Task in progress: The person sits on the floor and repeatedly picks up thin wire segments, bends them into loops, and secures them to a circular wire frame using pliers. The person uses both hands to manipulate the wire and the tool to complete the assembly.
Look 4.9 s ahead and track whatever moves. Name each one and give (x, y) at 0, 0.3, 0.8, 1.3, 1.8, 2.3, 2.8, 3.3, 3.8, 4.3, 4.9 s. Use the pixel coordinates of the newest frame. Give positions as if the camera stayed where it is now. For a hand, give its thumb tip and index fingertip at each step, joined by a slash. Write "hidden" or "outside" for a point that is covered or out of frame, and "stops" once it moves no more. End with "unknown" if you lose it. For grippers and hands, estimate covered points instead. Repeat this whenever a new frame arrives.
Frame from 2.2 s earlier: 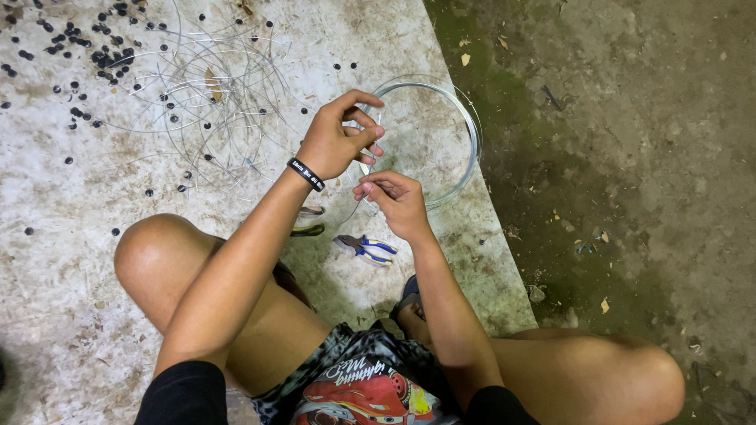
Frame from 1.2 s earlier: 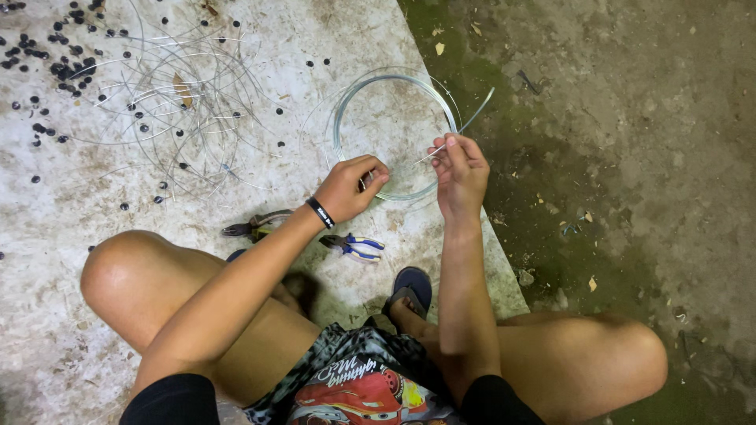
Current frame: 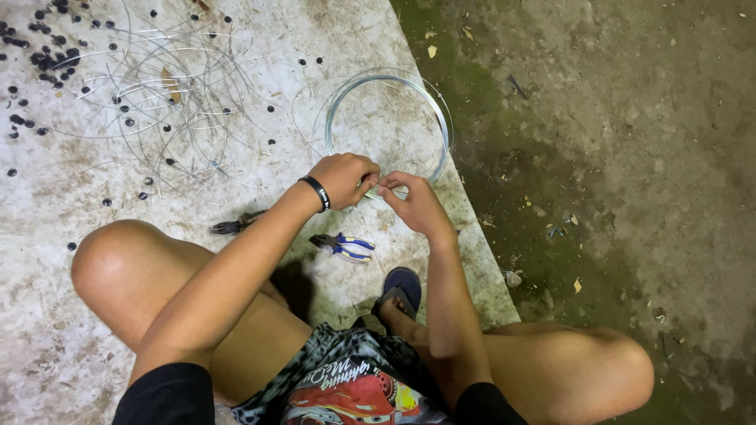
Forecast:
blue-handled pliers: (341, 246) (341, 246) (341, 246) (341, 246) (341, 246) (341, 246) (341, 246) (340, 245) (351, 233) (374, 155) (373, 155)
thin wire segment: (376, 183) (371, 184) (362, 161) (352, 147) (341, 135) (337, 130) (337, 106) (335, 107) (339, 119) (361, 137) (368, 145)
left hand: (370, 183)/(369, 183) (368, 184)/(367, 184) (374, 173)/(363, 167) (357, 147)/(356, 144) (336, 118)/(340, 118) (335, 116)/(339, 115) (338, 111)/(339, 113) (334, 115)/(333, 118) (334, 127)/(335, 130) (357, 145)/(357, 148) (362, 154)/(361, 157)
right hand: (380, 191)/(380, 186) (375, 190)/(373, 190) (379, 174)/(378, 176) (370, 174)/(367, 174) (364, 177)/(361, 177) (357, 178)/(355, 178) (333, 199)/(346, 166) (339, 267)/(345, 230) (350, 239)/(349, 223) (375, 167)/(363, 140) (368, 163)/(360, 145)

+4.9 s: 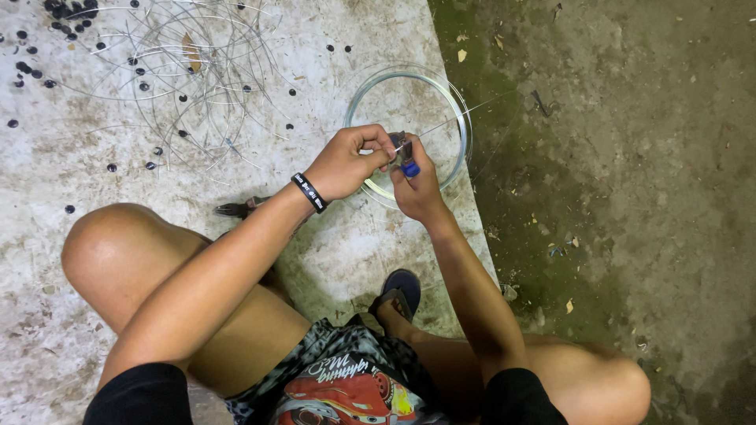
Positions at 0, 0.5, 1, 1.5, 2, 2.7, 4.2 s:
blue-handled pliers: (405, 159) (408, 161) (407, 161) (408, 162) (408, 165) (413, 156) (379, 162)
thin wire segment: (399, 148) (402, 148) (401, 150) (401, 152) (399, 154) (401, 146) (377, 131)
left hand: (392, 156)/(390, 158) (392, 158)/(392, 161) (392, 157)/(392, 162) (390, 160)/(394, 162) (389, 164)/(393, 165) (392, 153)/(391, 154) (376, 140)/(380, 140)
right hand: (394, 165)/(388, 145) (393, 164)/(390, 148) (391, 161)/(388, 148) (393, 161)/(393, 154) (380, 171)/(388, 162) (385, 159)/(391, 159) (369, 165)/(378, 159)

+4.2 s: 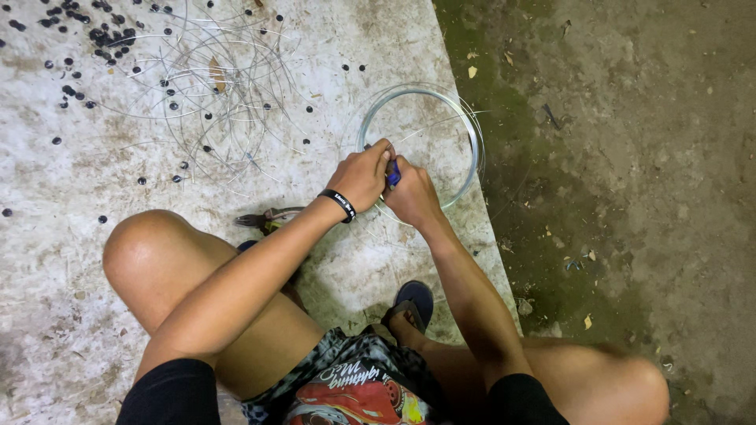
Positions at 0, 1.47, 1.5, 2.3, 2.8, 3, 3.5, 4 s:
blue-handled pliers: (391, 172) (368, 271) (374, 277) stops
thin wire segment: (389, 144) (369, 121) (369, 120) (383, 120) (276, 52) (263, 37) (381, 99) (404, 121)
left hand: (388, 153)/(392, 153) (365, 127)/(369, 137) (365, 128)/(368, 137) (373, 122)/(379, 130) (277, 57)/(289, 55) (260, 43)/(267, 31) (382, 94)/(400, 97) (396, 115)/(413, 120)
right hand: (382, 176)/(390, 171) (365, 268)/(368, 243) (364, 259)/(368, 236) (444, 99)/(441, 94) (451, 99)/(448, 94) (453, 105)/(448, 98) (405, 165)/(389, 162) (382, 192)/(365, 186)

